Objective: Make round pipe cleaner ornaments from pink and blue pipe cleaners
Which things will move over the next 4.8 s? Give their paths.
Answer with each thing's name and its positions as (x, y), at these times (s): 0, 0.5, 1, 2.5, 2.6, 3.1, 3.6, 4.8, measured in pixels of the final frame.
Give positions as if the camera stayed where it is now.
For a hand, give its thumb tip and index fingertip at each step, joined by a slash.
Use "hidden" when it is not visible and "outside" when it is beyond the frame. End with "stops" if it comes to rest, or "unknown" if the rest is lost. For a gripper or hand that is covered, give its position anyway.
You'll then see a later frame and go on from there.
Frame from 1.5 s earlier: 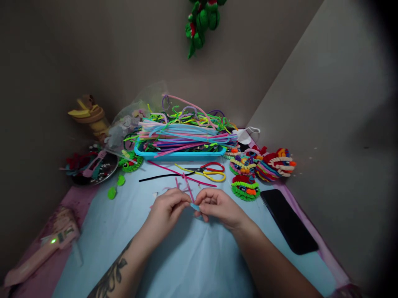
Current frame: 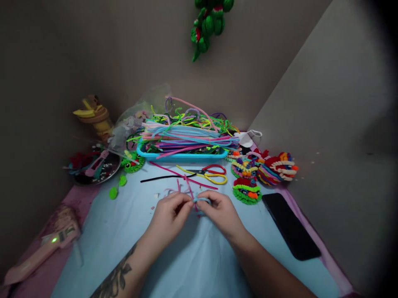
light blue pipe cleaner ring: (200, 204) (198, 221) (198, 222) (197, 202) (197, 200) (197, 208) (191, 204) (197, 213)
left hand: (191, 204)/(194, 207) (195, 207)/(192, 214) (191, 204)/(193, 210) (190, 206)/(197, 204) (191, 206)/(196, 205) (193, 205)/(195, 208) (189, 205)/(191, 209) (191, 199)/(191, 197)
right hand: (197, 202)/(196, 200) (199, 206)/(196, 208) (197, 211)/(194, 215) (197, 205)/(199, 203) (197, 203)/(199, 203) (199, 205)/(199, 210) (193, 208)/(191, 209) (197, 198)/(195, 195)

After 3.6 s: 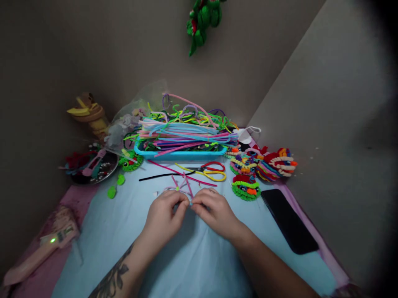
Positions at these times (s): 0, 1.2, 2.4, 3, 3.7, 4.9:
light blue pipe cleaner ring: (190, 202) (196, 210) (195, 211) (196, 205) (192, 206) (181, 188)
pink and lilac pipe cleaner spoke frame with green center: (178, 189) (178, 189) (178, 189) (178, 189) (178, 189) (182, 209)
left hand: (188, 202)/(190, 207) (189, 196)/(190, 195) (185, 196)/(186, 202) (183, 188)/(186, 191) (187, 196)/(185, 203) (171, 185)/(172, 186)
right hand: (192, 205)/(190, 207) (196, 196)/(194, 193) (197, 195)/(198, 198) (200, 189)/(202, 195) (201, 192)/(198, 196) (195, 201)/(196, 205)

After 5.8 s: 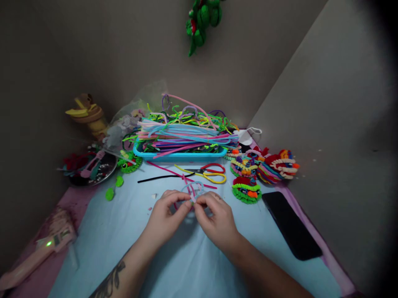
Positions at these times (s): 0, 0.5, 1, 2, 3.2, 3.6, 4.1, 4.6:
pink and lilac pipe cleaner spoke frame with green center: (188, 201) (189, 201) (187, 202) (187, 203) (187, 197) (186, 198) (193, 210) (190, 209)
left hand: (190, 203)/(192, 200) (190, 203)/(191, 203) (187, 204)/(190, 206) (188, 203)/(191, 210) (184, 203)/(188, 208) (186, 203)/(188, 208) (183, 195)/(185, 202) (182, 193)/(183, 195)
right hand: (199, 204)/(197, 209) (196, 207)/(194, 212) (196, 210)/(185, 201) (193, 207)/(188, 203) (195, 204)/(189, 206) (194, 203)/(189, 200) (203, 190)/(199, 194) (199, 197)/(198, 194)

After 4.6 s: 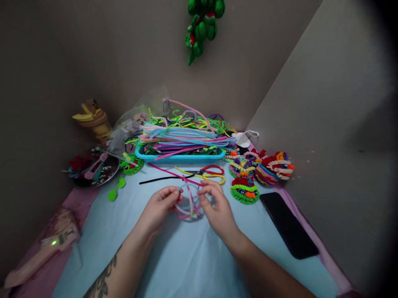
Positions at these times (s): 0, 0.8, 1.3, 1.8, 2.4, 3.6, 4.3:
light blue pipe cleaner ring: (190, 196) (191, 204) (191, 204) (190, 205) (190, 207) (186, 192) (195, 208)
pink and lilac pipe cleaner spoke frame with green center: (190, 208) (190, 214) (188, 215) (188, 212) (190, 209) (188, 201) (199, 214)
left hand: (183, 192)/(184, 195) (189, 199)/(189, 204) (190, 199)/(188, 205) (189, 201)/(187, 209) (189, 204)/(191, 210) (178, 188)/(177, 194) (191, 204)/(190, 212)
right hand: (199, 196)/(198, 193) (193, 203)/(192, 210) (191, 206)/(190, 213) (196, 204)/(191, 198) (195, 203)/(188, 202) (198, 192)/(194, 187) (198, 197)/(195, 195)

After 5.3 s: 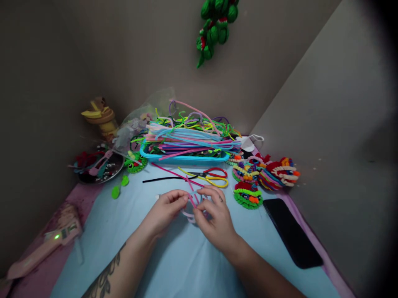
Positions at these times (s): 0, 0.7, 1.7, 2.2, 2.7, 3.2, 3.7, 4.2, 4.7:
pink and lilac pipe cleaner spoke frame with green center: (194, 209) (192, 213) (194, 211) (193, 203) (205, 203) (199, 204) (196, 199) stops
left hand: (191, 197)/(191, 200) (190, 203)/(190, 210) (191, 208)/(191, 212) (182, 189)/(180, 195) (184, 189)/(189, 199) (193, 195)/(190, 204) (191, 196)/(192, 199) (193, 200)/(191, 205) (193, 206)/(194, 213)
right hand: (200, 208)/(197, 214) (197, 211)/(193, 205) (196, 207)/(195, 212) (211, 188)/(202, 185) (212, 187)/(210, 185) (209, 193)/(208, 189) (197, 207)/(193, 209) (196, 207)/(192, 208) (200, 207)/(192, 203)

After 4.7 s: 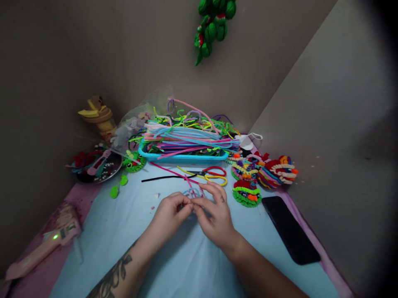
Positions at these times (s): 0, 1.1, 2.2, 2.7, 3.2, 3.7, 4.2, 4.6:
left hand: (192, 205)/(193, 212) (191, 206)/(191, 208) (186, 192)/(186, 199) (187, 192)/(188, 193) (189, 193)/(187, 196) (191, 196)/(187, 202) (194, 205)/(192, 208) (194, 203)/(192, 208)
right hand: (199, 206)/(191, 202) (198, 203)/(193, 207) (206, 191)/(203, 183) (198, 201)/(195, 204) (197, 203)/(193, 205) (195, 205)/(190, 206) (200, 204)/(191, 195) (199, 204)/(191, 201)

